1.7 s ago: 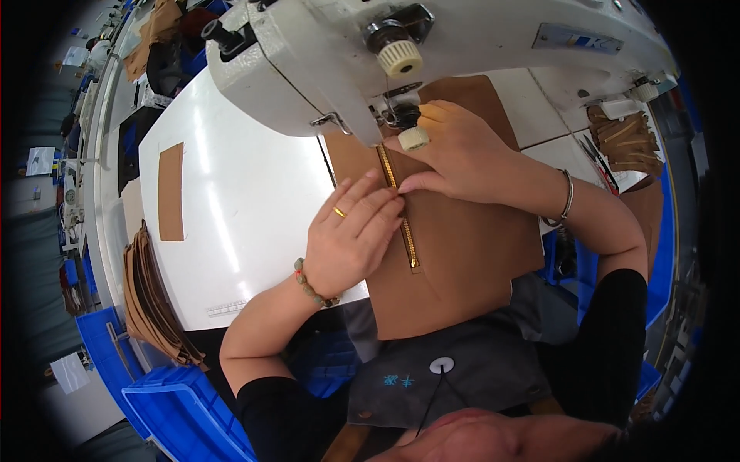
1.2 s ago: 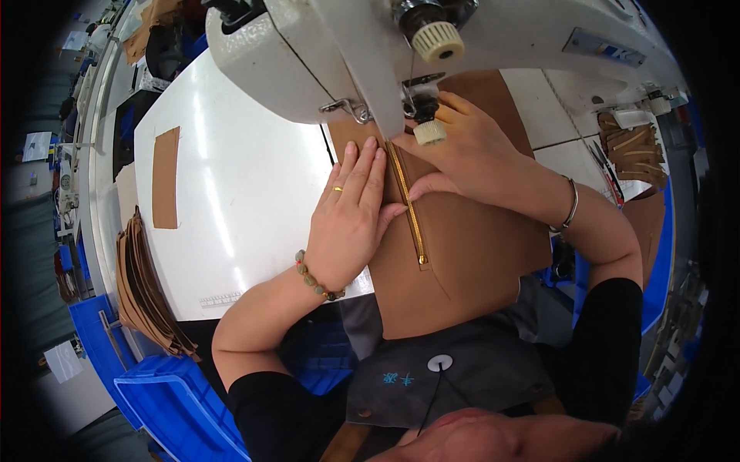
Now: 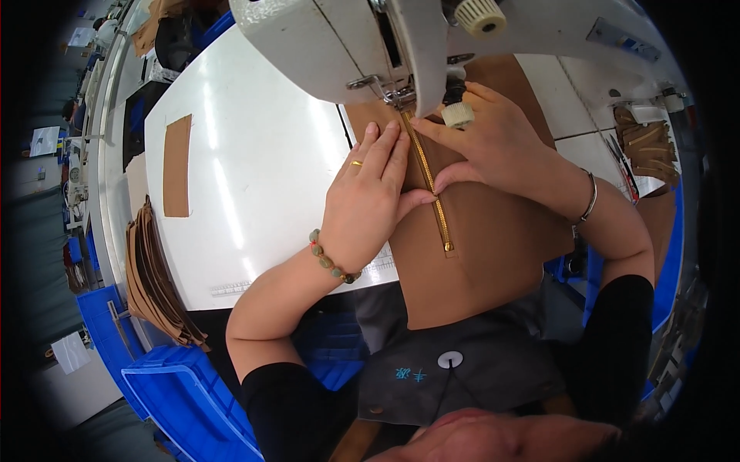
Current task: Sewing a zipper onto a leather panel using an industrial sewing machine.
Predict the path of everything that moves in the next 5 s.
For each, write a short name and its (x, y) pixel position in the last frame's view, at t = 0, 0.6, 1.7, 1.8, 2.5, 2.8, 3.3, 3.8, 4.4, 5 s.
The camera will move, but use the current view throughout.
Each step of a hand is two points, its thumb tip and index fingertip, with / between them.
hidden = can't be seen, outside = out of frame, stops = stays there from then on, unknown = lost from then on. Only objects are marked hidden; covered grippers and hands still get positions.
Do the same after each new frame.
brown leather panel with gold zipper: (460, 199) (461, 196) (468, 181) (467, 181) (468, 180) (468, 181) (465, 182) (490, 156) stops
left hand: (424, 199)/(401, 132) (422, 196)/(399, 133) (416, 255)/(422, 233) (419, 252)/(425, 233) (435, 247)/(436, 239) (435, 249)/(437, 244) (432, 258)/(433, 245) (449, 250)/(448, 239) stops
right hand: (441, 183)/(427, 128) (441, 186)/(412, 119) (484, 274)/(457, 237) (484, 275)/(457, 236) (487, 273)/(457, 238) (491, 273)/(459, 236) (505, 286)/(477, 228) (540, 170)/(534, 135) (539, 154)/(535, 118) (540, 200)/(541, 162)

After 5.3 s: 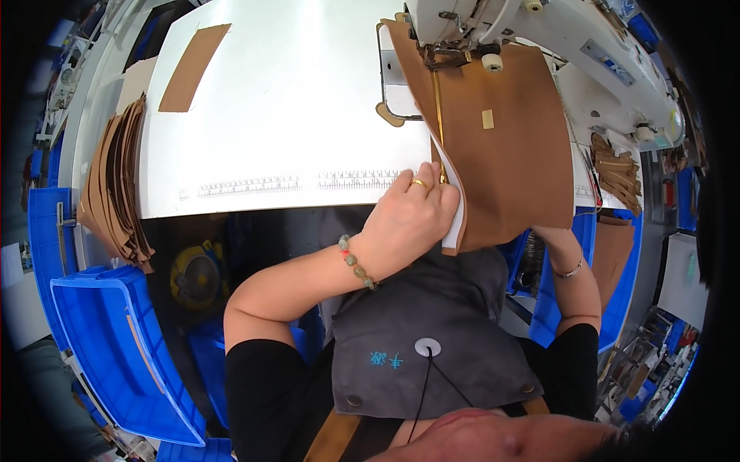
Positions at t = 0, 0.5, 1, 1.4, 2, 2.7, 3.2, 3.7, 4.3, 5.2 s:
brown leather panel with gold zipper: (479, 134) (471, 136) (470, 140) (460, 145) (460, 140) (460, 137) (462, 123) (459, 109) (461, 107) (453, 95)
left hand: (429, 202)/(434, 189) (425, 204)/(426, 194) (412, 217)/(422, 192) (369, 191)/(378, 168) (419, 197)/(415, 132) (422, 200)/(427, 132) (424, 172)/(425, 108) (423, 133)/(419, 77) (419, 157)/(422, 118) (422, 120)/(419, 87)
right hand: (508, 193)/(516, 163) (526, 99)/(527, 81) (459, 174)/(459, 141) (429, 212)/(426, 178) (435, 205)/(437, 137) (441, 206)/(441, 139) (437, 180)/(439, 114) (434, 140)/(434, 87) (441, 160)/(434, 120) (437, 118)/(439, 90)

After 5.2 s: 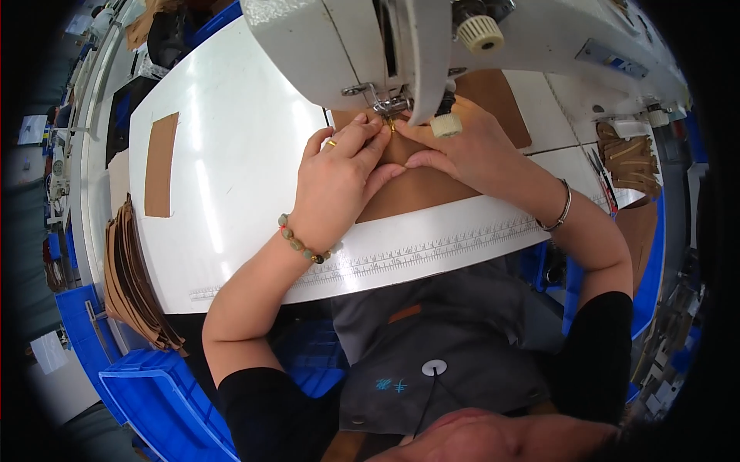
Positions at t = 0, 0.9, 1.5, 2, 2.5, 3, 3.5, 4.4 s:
brown leather panel with gold zipper: (425, 133) (417, 122) (412, 112) (421, 117) (416, 118) (400, 139) (405, 135) (407, 135)
left hand: (397, 172)/(386, 134) (395, 171)/(390, 154) (383, 152)/(385, 140) (409, 172)/(411, 167) (383, 156)/(386, 145) (355, 169)/(350, 170) (398, 192)/(388, 138) (400, 188)/(390, 135)
right hand: (412, 168)/(408, 132) (422, 210)/(411, 164) (439, 134)/(437, 128) (433, 139)/(434, 132) (432, 137)/(424, 126) (407, 179)/(399, 145) (418, 161)/(419, 138) (416, 172)/(411, 135)

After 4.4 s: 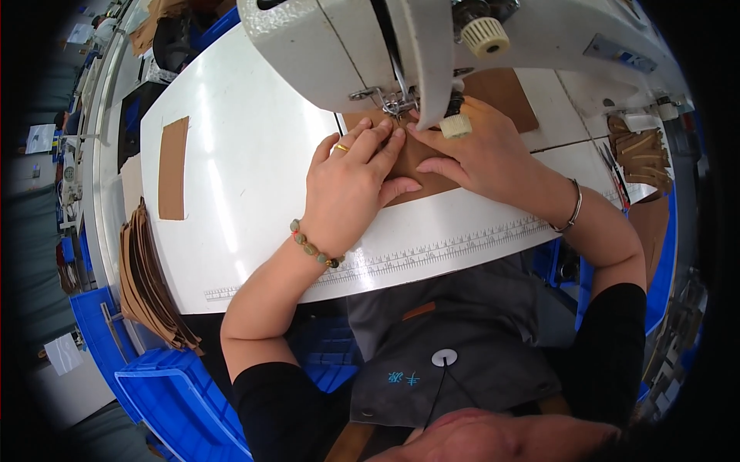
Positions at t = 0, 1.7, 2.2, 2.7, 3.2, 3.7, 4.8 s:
brown leather panel with gold zipper: (416, 133) (437, 124) (438, 119) (426, 122) (431, 122) (446, 137) (478, 167)
left hand: (411, 186)/(399, 134) (419, 169)/(402, 120) (421, 164)/(400, 118) (420, 169)/(401, 122) (418, 167)/(401, 119) (446, 247)/(432, 236) (380, 178)/(362, 159)

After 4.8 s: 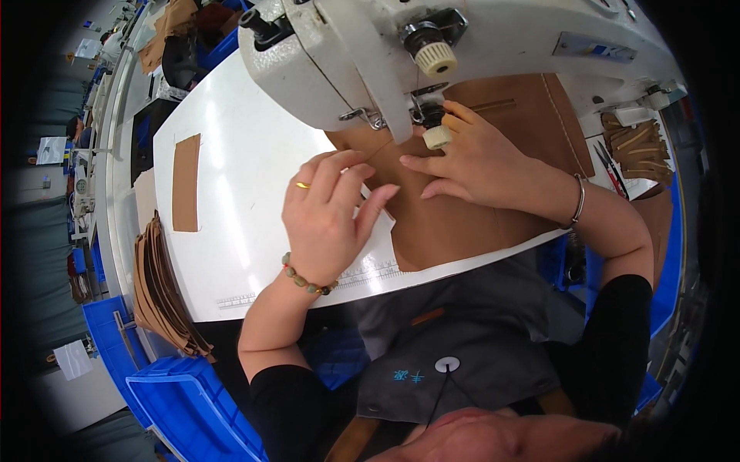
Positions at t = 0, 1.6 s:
left hand: (381, 188)/(364, 170) (425, 213)/(389, 147)

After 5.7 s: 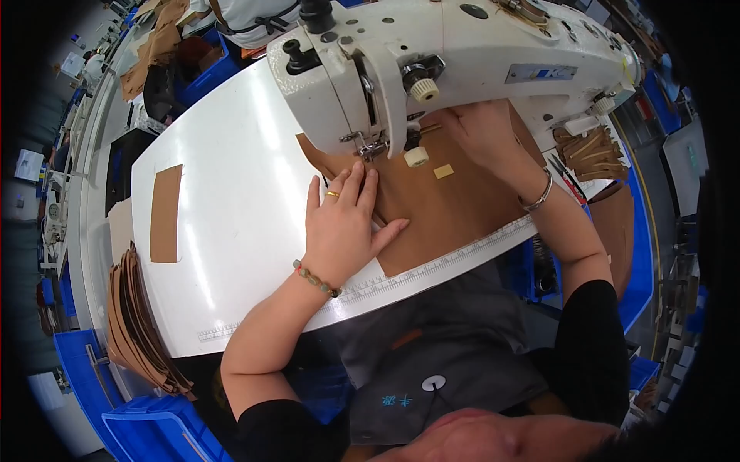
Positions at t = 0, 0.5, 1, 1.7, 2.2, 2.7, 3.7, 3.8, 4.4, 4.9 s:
brown leather panel with gold zipper: (439, 167) (434, 170) (435, 167) (431, 154) (429, 152) (426, 170) (444, 264) (440, 269) (436, 263) (447, 268)
red-handled thread snips: (569, 179) (569, 179) (569, 179) (569, 179) (569, 179) (554, 167) (395, 197) (403, 175) (501, 167) (562, 166)
left hand: (399, 221)/(369, 172) (398, 224)/(369, 173) (397, 220)/(369, 170) (368, 205)/(351, 176) (392, 228)/(391, 203) (378, 238)/(383, 223) (399, 324)/(410, 313) (394, 330)/(408, 318) (385, 332)/(396, 321) (381, 331)/(393, 320)
right hand: (423, 117)/(428, 109) (425, 112)/(423, 109) (418, 142)/(445, 136) (295, 206)/(320, 129) (355, 238)/(344, 188) (557, 179)/(558, 167) (409, 199)/(410, 191) (409, 183)/(414, 177) (521, 161)/(520, 152) (461, 200)/(476, 198)

